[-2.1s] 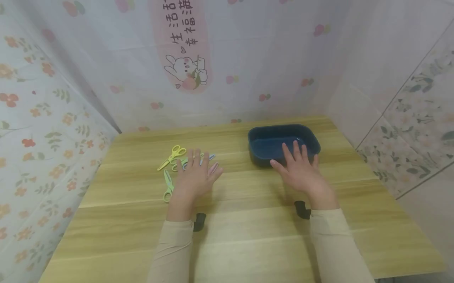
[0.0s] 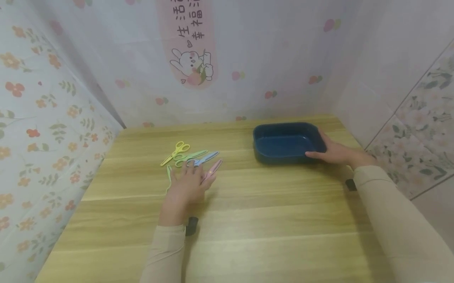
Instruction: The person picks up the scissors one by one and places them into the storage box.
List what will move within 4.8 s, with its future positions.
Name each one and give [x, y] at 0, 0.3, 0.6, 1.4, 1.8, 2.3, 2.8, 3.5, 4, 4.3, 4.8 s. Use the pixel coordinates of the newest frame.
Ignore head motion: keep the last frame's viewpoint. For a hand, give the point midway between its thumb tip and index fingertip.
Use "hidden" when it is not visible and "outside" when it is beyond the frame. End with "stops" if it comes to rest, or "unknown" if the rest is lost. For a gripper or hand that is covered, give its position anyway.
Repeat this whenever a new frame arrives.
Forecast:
pink scissors: [211, 172] [211, 172] [211, 172] [211, 172] [211, 172] [211, 172] [209, 173] [214, 169] [221, 156] [232, 147] [255, 134]
left hand: [210, 170] [209, 173] [206, 173] [206, 172] [206, 173] [204, 184] [205, 185] [211, 172] [216, 159] [229, 150] [254, 139]

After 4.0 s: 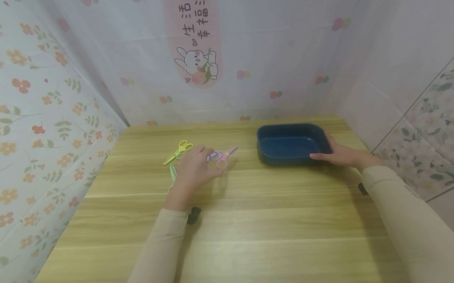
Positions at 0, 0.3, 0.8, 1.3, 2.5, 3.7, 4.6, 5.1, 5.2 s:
pink scissors: [225, 156] [236, 147] [259, 135] [269, 139] [273, 145] [278, 152] stops
left hand: [219, 159] [233, 151] [259, 140] [270, 146] [275, 154] [254, 139] [207, 144] [199, 160] [199, 162]

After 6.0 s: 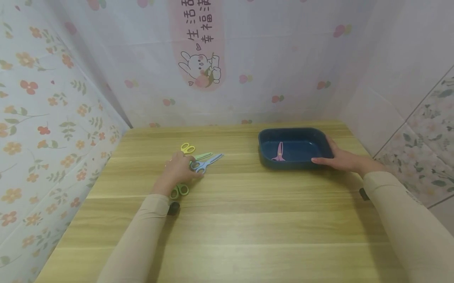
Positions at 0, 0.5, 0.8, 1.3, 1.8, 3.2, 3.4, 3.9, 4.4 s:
blue scissors: [206, 164] [207, 164] [207, 164] [207, 164] [207, 163] [228, 138] [234, 135] [255, 128] [269, 132]
left hand: [201, 169] [202, 170] [203, 169] [201, 170] [202, 170] [224, 141] [231, 137] [253, 135] [268, 139]

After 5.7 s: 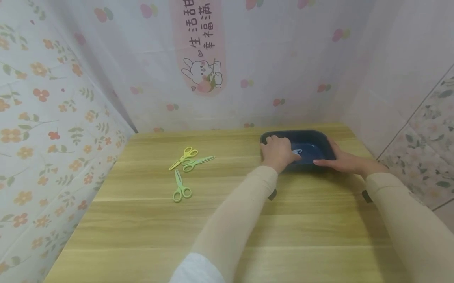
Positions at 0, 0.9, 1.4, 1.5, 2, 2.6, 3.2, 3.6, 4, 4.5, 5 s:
green scissors: [181, 187] [181, 187] [181, 187] [181, 187] [181, 187] [181, 187] [181, 187] [181, 187] [181, 183] [185, 181] [202, 185]
left hand: [298, 156] [295, 154] [283, 142] [280, 139] [258, 119] [218, 93] [193, 134] [183, 173] [184, 190] [184, 196] [196, 196]

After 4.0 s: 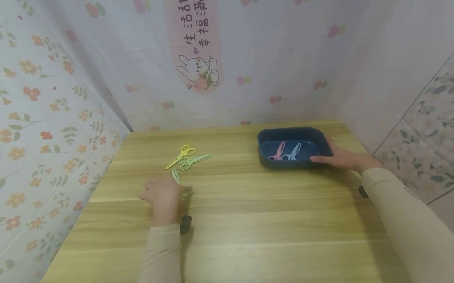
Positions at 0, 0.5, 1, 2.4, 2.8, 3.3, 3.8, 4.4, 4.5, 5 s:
green scissors: [178, 182] [182, 180] [198, 184] [206, 182] [209, 178] [213, 175] [220, 167] [249, 152] [254, 150] [268, 144]
left hand: [181, 189] [181, 195] [193, 195] [199, 194] [204, 190] [209, 186] [215, 178] [244, 164] [248, 161] [268, 154]

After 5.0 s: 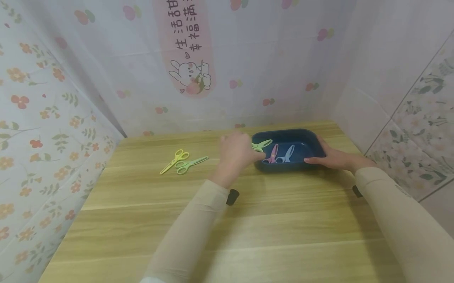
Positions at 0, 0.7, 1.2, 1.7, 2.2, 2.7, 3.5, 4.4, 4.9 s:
green scissors: [260, 146] [286, 146] hidden hidden hidden [301, 159] [298, 156] stops
left hand: [260, 156] [289, 152] [301, 138] [307, 145] [311, 146] [311, 145] [285, 125] [228, 126] [191, 161]

